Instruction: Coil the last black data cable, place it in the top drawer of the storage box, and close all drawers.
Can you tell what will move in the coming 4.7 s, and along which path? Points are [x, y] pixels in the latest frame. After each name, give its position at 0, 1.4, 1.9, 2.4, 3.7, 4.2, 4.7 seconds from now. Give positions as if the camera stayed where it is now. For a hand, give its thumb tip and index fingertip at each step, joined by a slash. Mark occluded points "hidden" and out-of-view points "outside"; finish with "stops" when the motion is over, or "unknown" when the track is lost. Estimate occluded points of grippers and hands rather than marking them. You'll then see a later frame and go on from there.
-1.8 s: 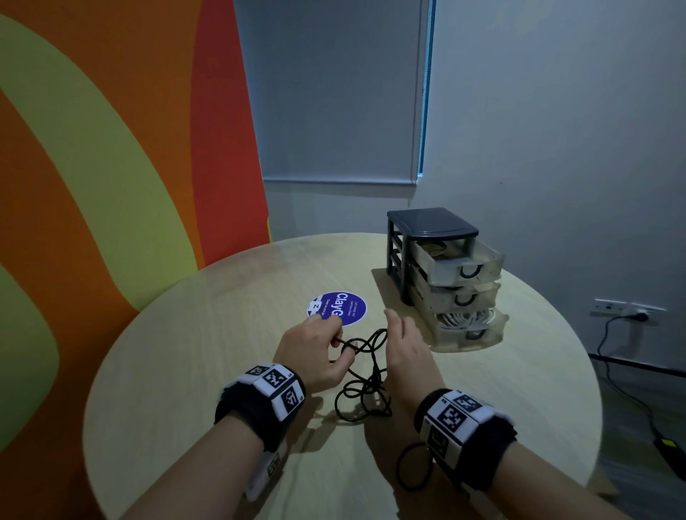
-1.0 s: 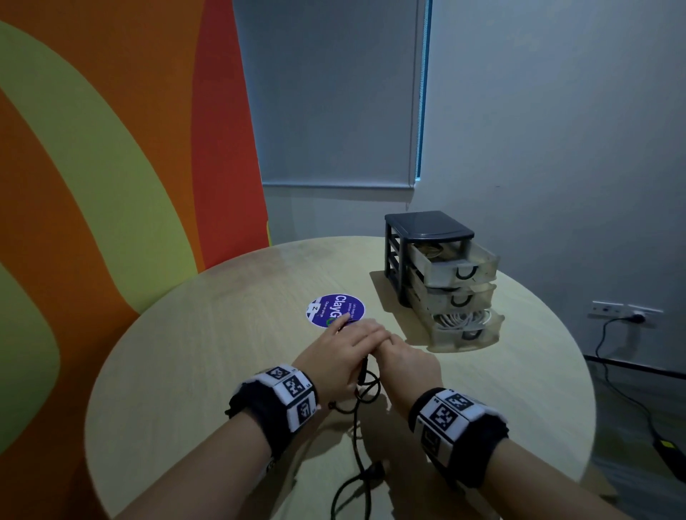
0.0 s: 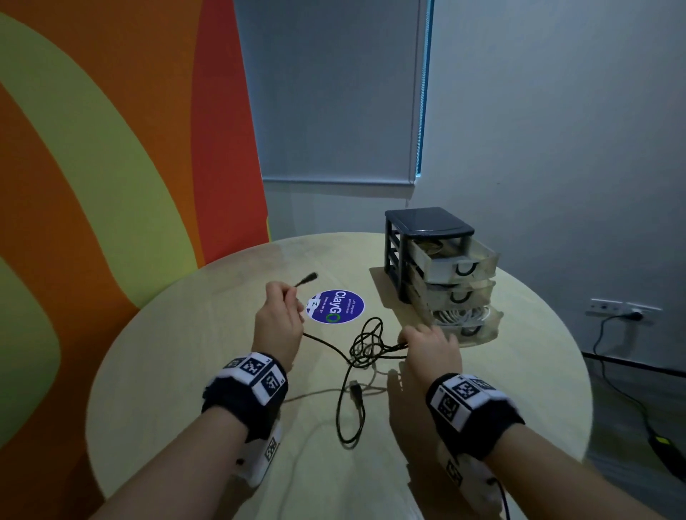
black data cable: [362, 353] [379, 354] [377, 317] [409, 358] [338, 335] [358, 323] [373, 336]
left hand: [288, 290]/[291, 293] [362, 344]/[365, 341] [248, 296]/[265, 300] [327, 338]/[324, 341] [337, 261]/[345, 264] [270, 267]/[273, 254] [254, 299]/[263, 289]
right hand: [414, 339]/[401, 329] [430, 335]/[419, 329] [492, 302]/[503, 299] [413, 277]/[438, 291] [382, 296]/[386, 263] [416, 310]/[410, 318] [466, 304]/[459, 298]

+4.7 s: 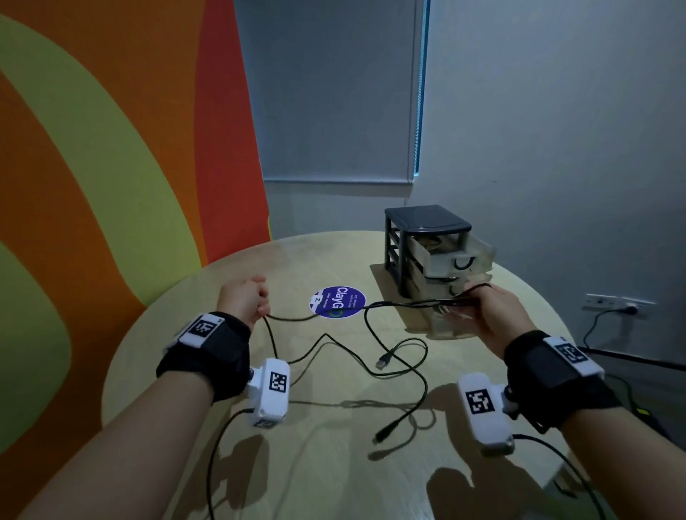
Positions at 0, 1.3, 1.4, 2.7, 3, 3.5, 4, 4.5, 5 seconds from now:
black data cable: [375, 327] [384, 344] [376, 339] [369, 346] [338, 322] [348, 365] [361, 364] [386, 363] [406, 350]
left hand: [261, 294]/[270, 283] [403, 291]/[397, 296] [382, 270]/[379, 273] [268, 247]/[273, 261] [234, 243]/[214, 273] [298, 302]/[291, 313] [338, 328]/[339, 322] [380, 370]/[387, 354] [407, 344]/[391, 327]
right hand: [464, 296]/[457, 290] [433, 262]/[419, 275] [412, 276]/[398, 281] [465, 287]/[452, 290] [476, 294]/[498, 300] [430, 308]/[430, 294] [398, 374]/[413, 373] [394, 380]/[395, 379] [434, 283]/[434, 287]

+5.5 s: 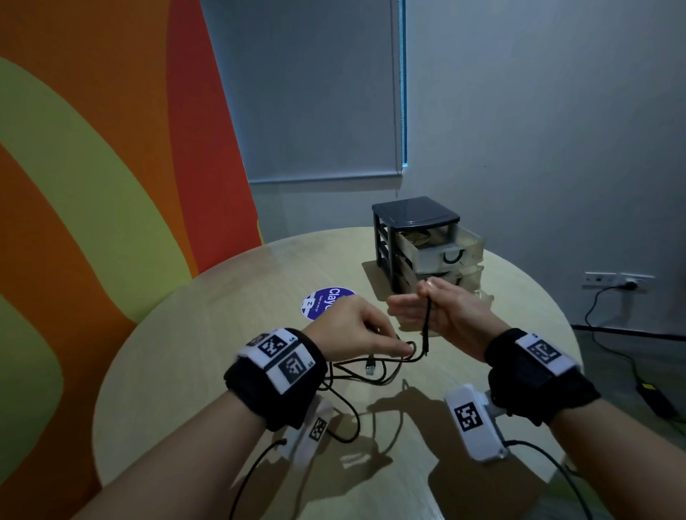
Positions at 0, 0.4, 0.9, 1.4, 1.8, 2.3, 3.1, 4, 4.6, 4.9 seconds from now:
black data cable: [381, 367] [378, 345] [365, 365] [383, 346] [394, 350] [406, 350] [394, 346] [393, 352] [382, 346] [398, 350]
left hand: [413, 347]/[400, 351] [317, 253]/[308, 282] [319, 302]/[307, 290] [377, 304]/[375, 294] [389, 297]/[392, 290] [402, 308]/[407, 295] [368, 343]/[382, 342] [381, 338]/[384, 318] [362, 339]/[368, 330] [417, 370]/[393, 324]
right hand: [419, 281]/[421, 294] [421, 311]/[427, 330] [394, 332]/[401, 339] [403, 300]/[402, 306] [405, 291]/[415, 311] [412, 291]/[397, 307] [405, 285]/[394, 303] [409, 296]/[393, 310] [402, 305]/[389, 316] [401, 318]/[392, 321]

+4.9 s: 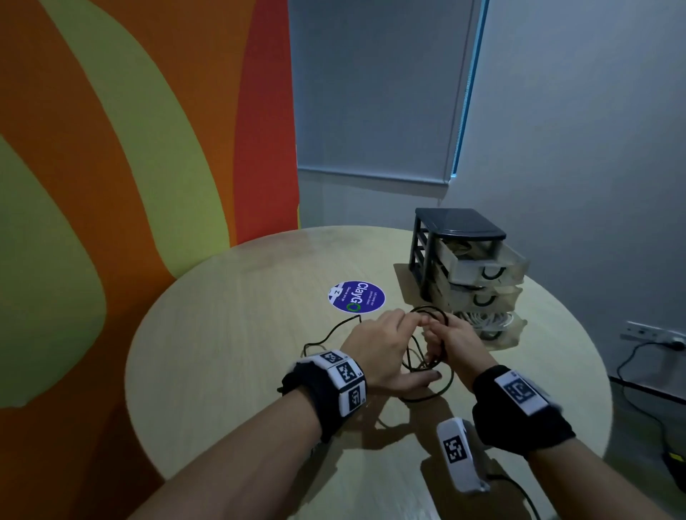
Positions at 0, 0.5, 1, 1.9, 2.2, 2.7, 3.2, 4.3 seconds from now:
black data cable: [420, 352] [423, 356] [423, 368] [424, 362] [430, 344] [429, 355] [427, 355] [428, 362]
left hand: [437, 375]/[421, 325] [415, 332]/[397, 316] [402, 339]/[409, 329] [427, 349]/[421, 343] [424, 358]/[420, 313] [415, 336]/[409, 288] [414, 320]/[414, 322] [413, 331]/[413, 325]
right hand: [429, 321]/[419, 322] [435, 307]/[433, 331] [424, 317]/[406, 344] [459, 303]/[455, 313] [467, 284]/[491, 305] [455, 294]/[488, 309] [437, 302]/[440, 326] [437, 318]/[446, 336]

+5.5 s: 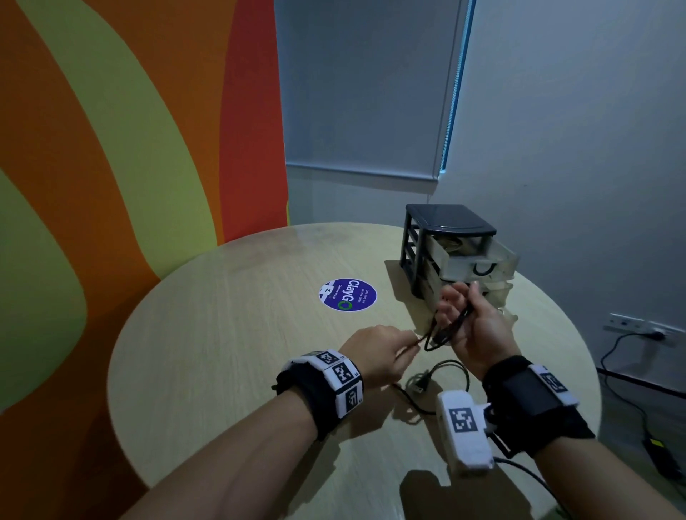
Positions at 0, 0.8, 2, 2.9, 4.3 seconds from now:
black data cable: [439, 341] [435, 365] [447, 358] [459, 310] [426, 334]
left hand: [419, 346]/[410, 344] [435, 285]/[417, 305] [420, 313]/[425, 306] [425, 317]/[425, 310] [432, 308]/[434, 307]
right hand: [472, 281]/[454, 284] [429, 304]/[419, 334] [437, 306]/[417, 332] [477, 270]/[448, 247] [437, 301]/[428, 304]

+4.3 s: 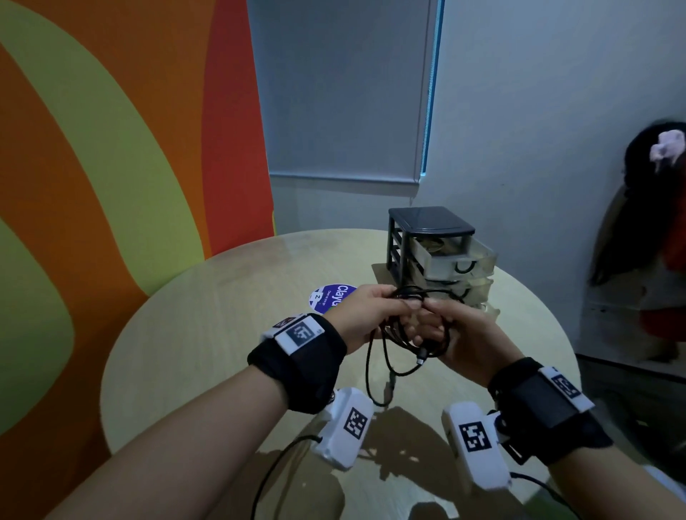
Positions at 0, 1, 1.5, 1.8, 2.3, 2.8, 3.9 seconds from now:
black data cable: [412, 332] [411, 336] [428, 326] [433, 333] [418, 352] [425, 352] [430, 352]
left hand: [416, 307]/[418, 306] [414, 294]/[415, 298] [409, 333]/[407, 337] [395, 350]/[405, 345] [398, 309]/[407, 304] [434, 321]/[436, 323] [418, 315]/[421, 310]
right hand: [419, 300]/[412, 303] [439, 281]/[455, 328] [433, 279]/[414, 290] [418, 312]/[420, 311] [404, 333]/[404, 349] [417, 316]/[414, 326] [432, 313]/[433, 332]

